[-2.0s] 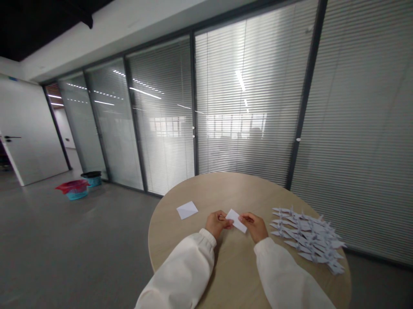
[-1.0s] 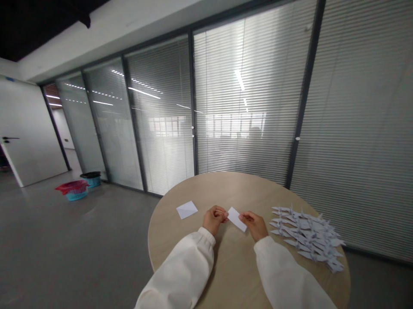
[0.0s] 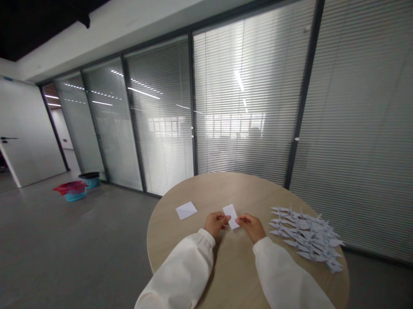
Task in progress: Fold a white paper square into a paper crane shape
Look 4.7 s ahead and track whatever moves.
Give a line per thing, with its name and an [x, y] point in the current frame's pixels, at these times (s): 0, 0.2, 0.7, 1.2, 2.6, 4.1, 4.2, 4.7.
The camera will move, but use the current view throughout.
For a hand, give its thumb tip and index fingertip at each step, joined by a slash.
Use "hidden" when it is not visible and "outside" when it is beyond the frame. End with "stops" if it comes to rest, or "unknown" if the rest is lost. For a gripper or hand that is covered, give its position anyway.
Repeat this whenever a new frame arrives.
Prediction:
left hand: [232, 217]/[229, 222] [231, 216]/[229, 220] [231, 216]/[228, 223] [230, 216]/[228, 224] [229, 215]/[229, 216] [228, 213]/[231, 213] [228, 213]/[230, 213] [227, 215]/[228, 212]
right hand: [237, 219]/[237, 220] [234, 223]/[235, 224] [235, 222]/[235, 222] [236, 220]/[235, 221] [236, 219]/[237, 221] [240, 220]/[235, 212] [242, 223]/[233, 216] [237, 231]/[231, 221]

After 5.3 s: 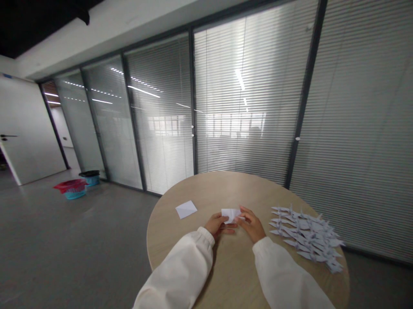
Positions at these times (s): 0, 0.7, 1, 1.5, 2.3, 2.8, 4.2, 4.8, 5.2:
left hand: [230, 219]/[233, 215] [234, 220]/[235, 218] [235, 221]/[234, 219] [235, 222]/[230, 217] [235, 221]/[233, 222] [236, 222]/[234, 223] [238, 228]/[236, 225] [233, 218]/[226, 221] [230, 213]/[226, 220]
right hand: [236, 219]/[236, 218] [241, 215]/[240, 212] [239, 216]/[240, 216] [238, 218]/[241, 209] [237, 217]/[238, 216] [237, 218]/[237, 217] [237, 219]/[237, 221] stops

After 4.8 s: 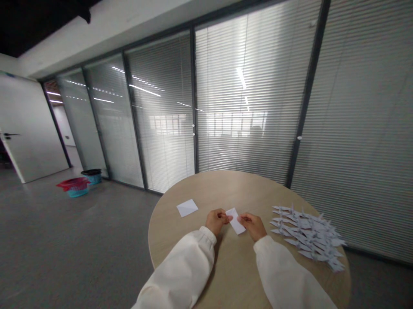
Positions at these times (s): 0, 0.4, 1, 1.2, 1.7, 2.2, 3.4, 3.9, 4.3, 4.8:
white origami paper: [236, 221] [235, 221] [232, 223] [234, 220] [234, 218] [235, 217] [237, 212] [236, 214] [234, 215] [232, 218]
left hand: [234, 217]/[227, 220] [231, 212]/[227, 219] [227, 209]/[226, 218] [231, 211]/[230, 220] [233, 214]/[231, 225] [234, 215]/[233, 226] [234, 216]/[233, 231] [233, 215]/[233, 223] [231, 213]/[229, 221] [231, 212]/[228, 219]

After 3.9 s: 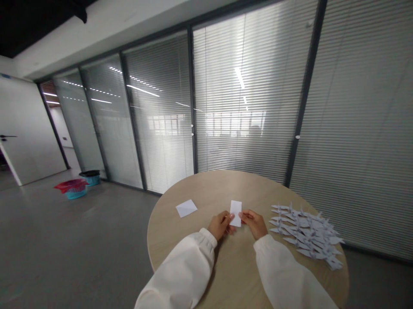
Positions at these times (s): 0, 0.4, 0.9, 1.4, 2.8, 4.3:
white origami paper: [236, 214] [233, 216] [232, 218] [231, 221] [233, 214] [234, 222]
left hand: [232, 215]/[233, 223] [231, 213]/[229, 221] [230, 212]/[228, 219] [227, 209]/[227, 213] [229, 210]/[233, 211] [232, 214]/[233, 217]

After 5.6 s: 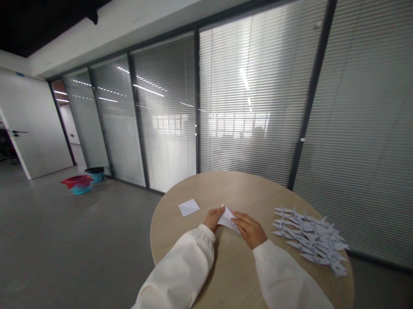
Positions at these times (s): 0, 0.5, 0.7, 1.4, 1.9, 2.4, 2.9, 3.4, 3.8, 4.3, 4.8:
white origami paper: [228, 220] [228, 223] [228, 224] [231, 224] [232, 227] [232, 229] [232, 229] [232, 229] [232, 230] [234, 231] [235, 233]
left hand: [225, 206]/[229, 215] [226, 208]/[230, 214] [226, 207]/[231, 214] [233, 213]/[233, 217] [233, 213]/[232, 217] [233, 212]/[232, 218] [230, 210]/[230, 217] [234, 215]/[231, 219] [235, 216]/[231, 219] [236, 218]/[232, 218] [237, 222]/[234, 218]
right hand: [238, 223]/[229, 220] [237, 226]/[230, 224] [237, 226]/[230, 225] [238, 218]/[237, 217] [235, 222]/[234, 224] [235, 223]/[233, 225] [235, 224]/[233, 226] [235, 224]/[234, 228] [235, 225]/[233, 229] [235, 225]/[234, 229] [235, 226]/[237, 231]

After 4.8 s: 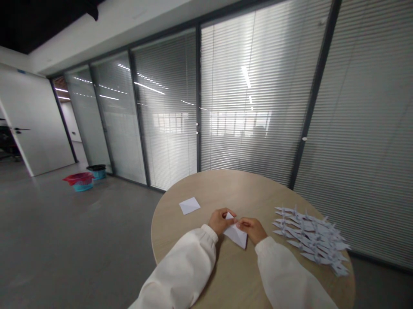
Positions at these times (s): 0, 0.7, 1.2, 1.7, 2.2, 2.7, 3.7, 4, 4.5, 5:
white origami paper: [236, 232] [237, 230] [235, 228] [235, 226] [239, 222] [240, 225] [231, 216] [231, 216] [234, 215] [236, 219]
left hand: [238, 221]/[235, 217] [235, 214]/[236, 219] [230, 210]/[232, 215] [234, 213]/[232, 214] [234, 210]/[235, 213] [237, 218]/[237, 220] [231, 211]/[230, 217] [232, 211]/[231, 218] [236, 217]/[235, 220] [237, 219]/[240, 223]
right hand: [236, 225]/[238, 229] [238, 221]/[241, 229] [238, 220]/[238, 226] [240, 218]/[241, 224] [246, 212]/[244, 216] [245, 213]/[243, 217] [235, 230]/[233, 222] [235, 229]/[234, 224] [237, 222]/[238, 223] [238, 222]/[241, 222]

